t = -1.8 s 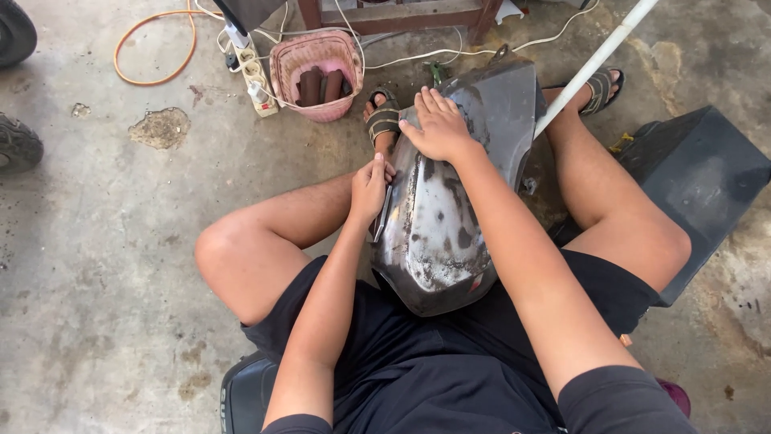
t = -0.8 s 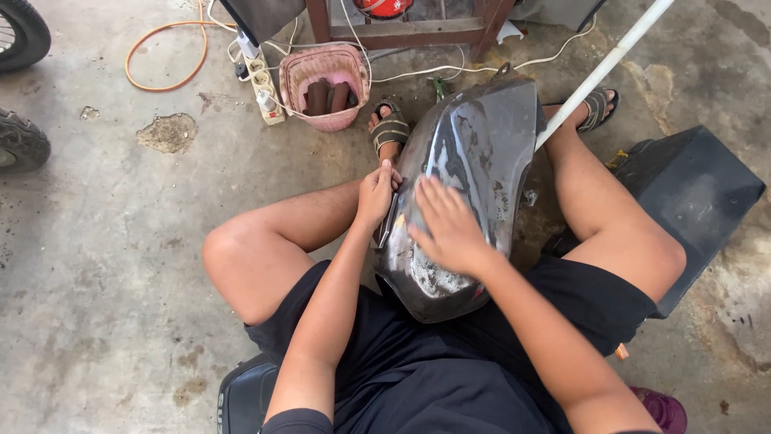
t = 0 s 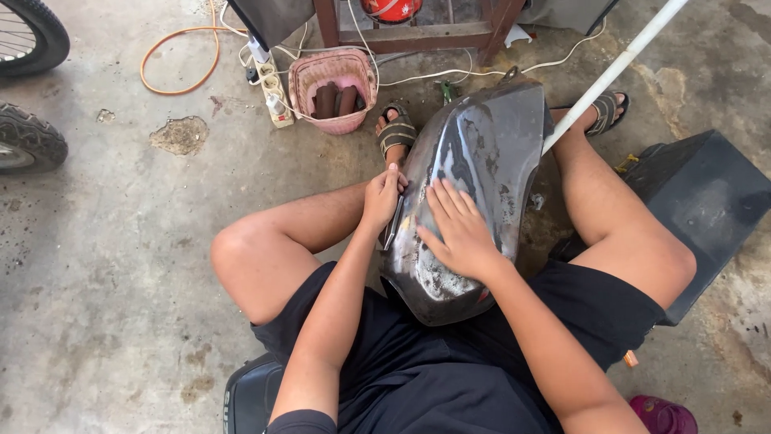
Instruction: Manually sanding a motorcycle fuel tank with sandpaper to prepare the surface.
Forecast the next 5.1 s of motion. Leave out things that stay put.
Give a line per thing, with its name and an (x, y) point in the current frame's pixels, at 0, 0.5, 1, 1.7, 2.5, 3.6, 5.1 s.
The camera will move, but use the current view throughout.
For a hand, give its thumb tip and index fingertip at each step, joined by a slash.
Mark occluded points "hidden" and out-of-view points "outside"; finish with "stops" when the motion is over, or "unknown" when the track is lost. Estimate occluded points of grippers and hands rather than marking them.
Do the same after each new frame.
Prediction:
right hand: (417, 228)/(428, 191) (425, 170)/(441, 143) (422, 155)/(439, 127) (419, 137)/(438, 112) (417, 148)/(436, 122) (418, 172)/(433, 140) (415, 148)/(433, 121)

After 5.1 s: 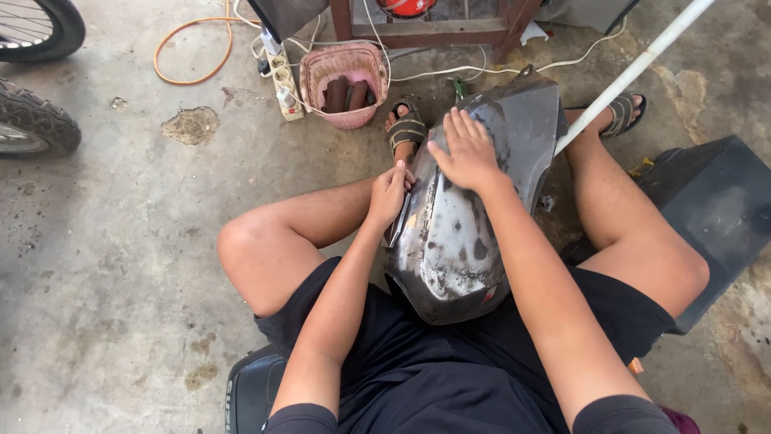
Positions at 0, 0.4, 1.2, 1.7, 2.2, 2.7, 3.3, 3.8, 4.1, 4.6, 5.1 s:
grey motorcycle fuel tank: (470, 200) (473, 200) (471, 201) (473, 197) (476, 191) stops
blue-grey sandpaper piece: (472, 135) hidden hidden hidden (479, 108) hidden hidden hidden hidden hidden hidden
right hand: (428, 147)/(447, 120) (427, 169)/(440, 137) (430, 134)/(450, 108) (438, 151)/(448, 121) (447, 135)/(444, 107) (436, 157)/(422, 137) (436, 147)/(425, 136) (459, 111)/(450, 91) (460, 118)/(449, 92) (452, 130)/(440, 111) (432, 169)/(413, 152)

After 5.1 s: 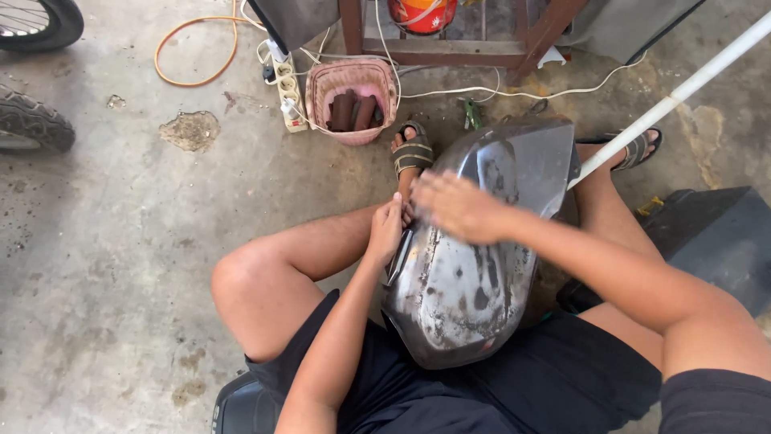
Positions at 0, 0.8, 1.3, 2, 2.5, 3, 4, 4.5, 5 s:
grey motorcycle fuel tank: (473, 239) (472, 237) (472, 239) (474, 239) (486, 250) (509, 274) (511, 271) (502, 263) (507, 259)
blue-grey sandpaper piece: hidden hidden hidden (493, 159) (493, 209) (493, 277) (480, 269) (455, 183) (469, 177)
left hand: (397, 194)/(413, 216) (399, 190)/(414, 213) (401, 191)/(414, 214) (402, 192)/(415, 213) (438, 216)/(446, 205) (583, 353)/(540, 283) (555, 319)/(512, 256) (538, 209)/(501, 166) (541, 200)/(502, 157)
right hand: (429, 216)/(410, 195) (461, 166)/(454, 136) (443, 196)/(429, 173) (466, 177)/(462, 146) (451, 251)/(469, 217) (485, 282)/(491, 265) (565, 252)/(559, 237) (566, 238)/(559, 230) (570, 233)/(562, 225)

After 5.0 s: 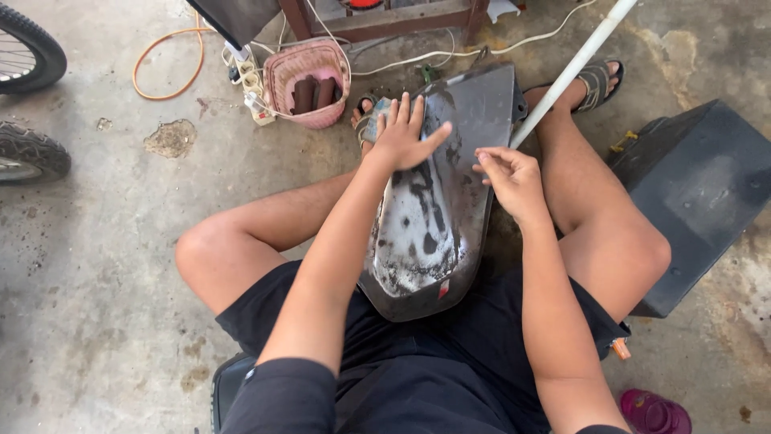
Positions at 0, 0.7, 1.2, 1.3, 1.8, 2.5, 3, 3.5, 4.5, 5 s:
blue-grey sandpaper piece: (387, 121) (388, 126) (376, 183) (379, 164) (374, 165) (372, 179) (382, 120) (383, 146) (378, 139) (387, 119)
left hand: (452, 129)/(420, 99) (459, 141)/(423, 107) (445, 214)/(414, 163) (449, 194)/(416, 147) (446, 194)/(411, 148) (444, 215)/(411, 162) (451, 131)/(415, 98) (454, 176)/(421, 133) (452, 166)/(416, 122) (457, 139)/(422, 101)

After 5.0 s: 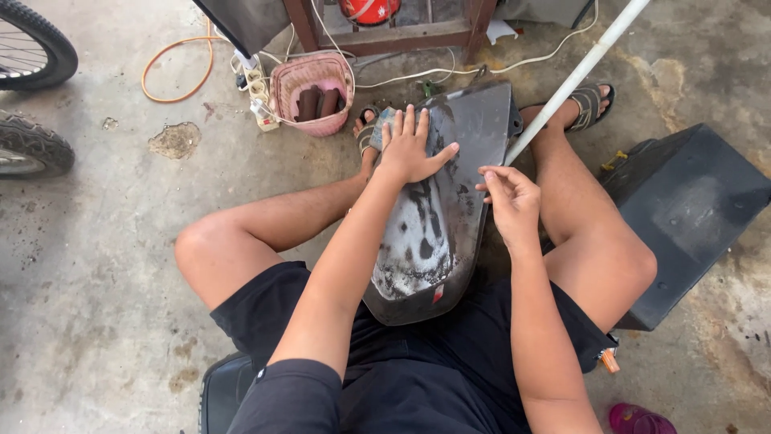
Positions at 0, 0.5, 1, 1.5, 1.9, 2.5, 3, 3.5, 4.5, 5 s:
blue-grey sandpaper piece: (392, 128) (386, 148) (385, 169) (384, 168) (392, 137) (385, 137) (390, 133) (385, 152) (380, 170) (393, 142)
left hand: (458, 149)/(425, 112) (452, 176)/(423, 133) (454, 202)/(423, 156) (454, 201)/(421, 155) (459, 165)/(425, 125) (453, 158)/(418, 120) (458, 155)/(422, 116) (451, 179)/(420, 137) (449, 207)/(418, 157) (459, 172)/(425, 128)

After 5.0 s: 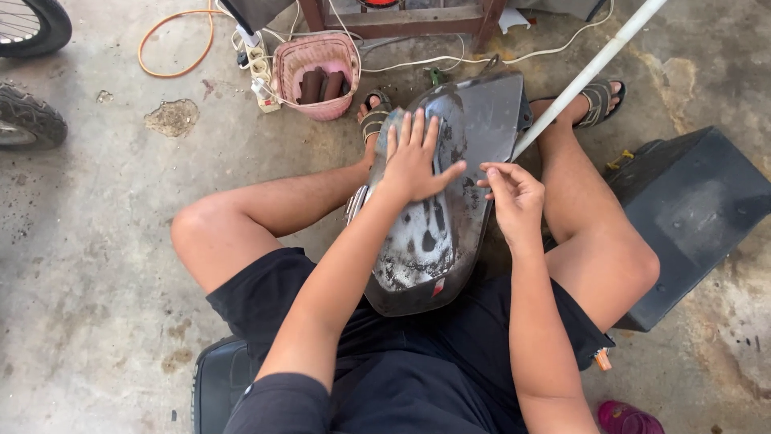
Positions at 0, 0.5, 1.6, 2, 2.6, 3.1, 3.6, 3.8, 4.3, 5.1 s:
blue-grey sandpaper piece: (401, 131) (403, 121) (393, 119) (384, 164) (384, 165) (392, 136) (391, 127) (380, 159) (383, 139) (384, 162)
left hand: (467, 166)/(434, 119) (469, 153)/(437, 110) (460, 138)/(428, 102) (454, 203)/(424, 152) (451, 207)/(424, 154) (460, 170)/(430, 124) (457, 151)/(427, 110) (447, 196)/(419, 147) (453, 169)/(422, 124) (451, 203)/(425, 152)

